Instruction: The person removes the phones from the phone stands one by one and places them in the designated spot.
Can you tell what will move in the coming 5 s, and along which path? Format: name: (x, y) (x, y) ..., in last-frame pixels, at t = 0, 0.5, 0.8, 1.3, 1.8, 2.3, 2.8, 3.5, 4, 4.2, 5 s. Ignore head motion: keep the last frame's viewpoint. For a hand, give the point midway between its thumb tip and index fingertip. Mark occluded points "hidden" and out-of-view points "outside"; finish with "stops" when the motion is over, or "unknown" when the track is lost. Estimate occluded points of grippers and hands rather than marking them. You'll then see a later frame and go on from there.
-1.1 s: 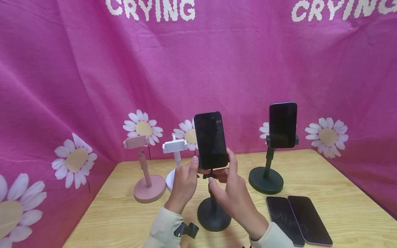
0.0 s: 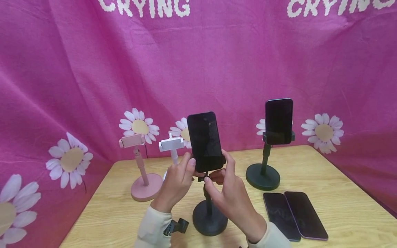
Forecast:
right hand: (214, 163) (201, 133) (200, 129) (201, 132) (201, 133) (202, 133) (204, 133) (203, 133) (204, 135) (204, 135) (207, 133)

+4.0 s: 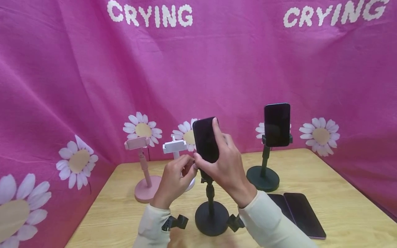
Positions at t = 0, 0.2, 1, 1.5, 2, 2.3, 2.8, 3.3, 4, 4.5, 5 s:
black smartphone: (207, 145) (208, 146) (210, 143) (239, 158) (247, 185) (249, 199) (253, 213) (254, 218) (256, 218) (259, 219) (259, 219)
black phone stand: (210, 194) (210, 194) (210, 193) (209, 193) (210, 193) (209, 192) (209, 192) (210, 192) (209, 192) (184, 193) (143, 196)
left hand: (200, 165) (199, 164) (200, 164) (200, 165) (200, 165) (199, 165) (199, 164) (200, 164) (202, 162) (176, 162) (131, 164)
right hand: (207, 137) (207, 137) (210, 135) (235, 143) (239, 169) (240, 182) (244, 196) (248, 203) stops

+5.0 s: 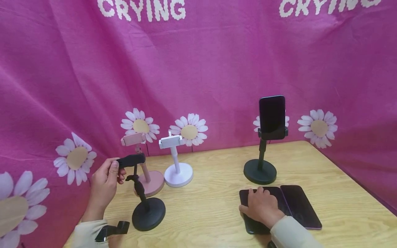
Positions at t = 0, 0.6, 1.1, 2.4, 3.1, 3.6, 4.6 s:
black phone stand: (140, 191) (125, 190) stops
blue-edged smartphone: (272, 118) (272, 118) (272, 118) (272, 118) (273, 120) (261, 122) (220, 137)
dark green phone stand: (262, 153) (262, 153) (262, 153) (262, 153) (265, 154) (250, 155) (212, 172)
left hand: (127, 160) (112, 159) (110, 148) (259, 128) (264, 126) (251, 130) (212, 146)
right hand: (246, 197) (249, 197) (252, 195) (284, 128) (282, 132) (266, 135) (228, 150)

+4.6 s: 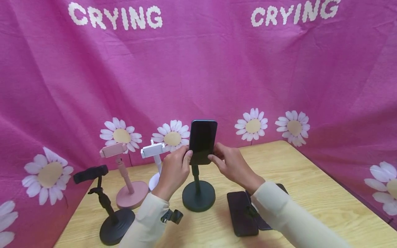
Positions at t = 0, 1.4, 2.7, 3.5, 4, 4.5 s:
blue-edged smartphone: (202, 142) (191, 151) (192, 148) (189, 148) stops
dark green phone stand: (196, 177) (189, 191) stops
left hand: (195, 151) (185, 163) (185, 161) (180, 164) (179, 165) (175, 166)
right hand: (211, 154) (203, 163) (204, 129) (182, 136) (184, 139) (182, 140)

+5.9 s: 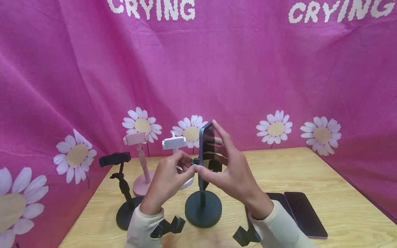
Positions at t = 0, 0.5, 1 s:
blue-edged smartphone: (207, 155) (225, 161) (231, 189)
dark green phone stand: (202, 189) (188, 185) (162, 188)
left hand: (196, 163) (180, 162) (152, 164)
right hand: (208, 144) (227, 147) (226, 172)

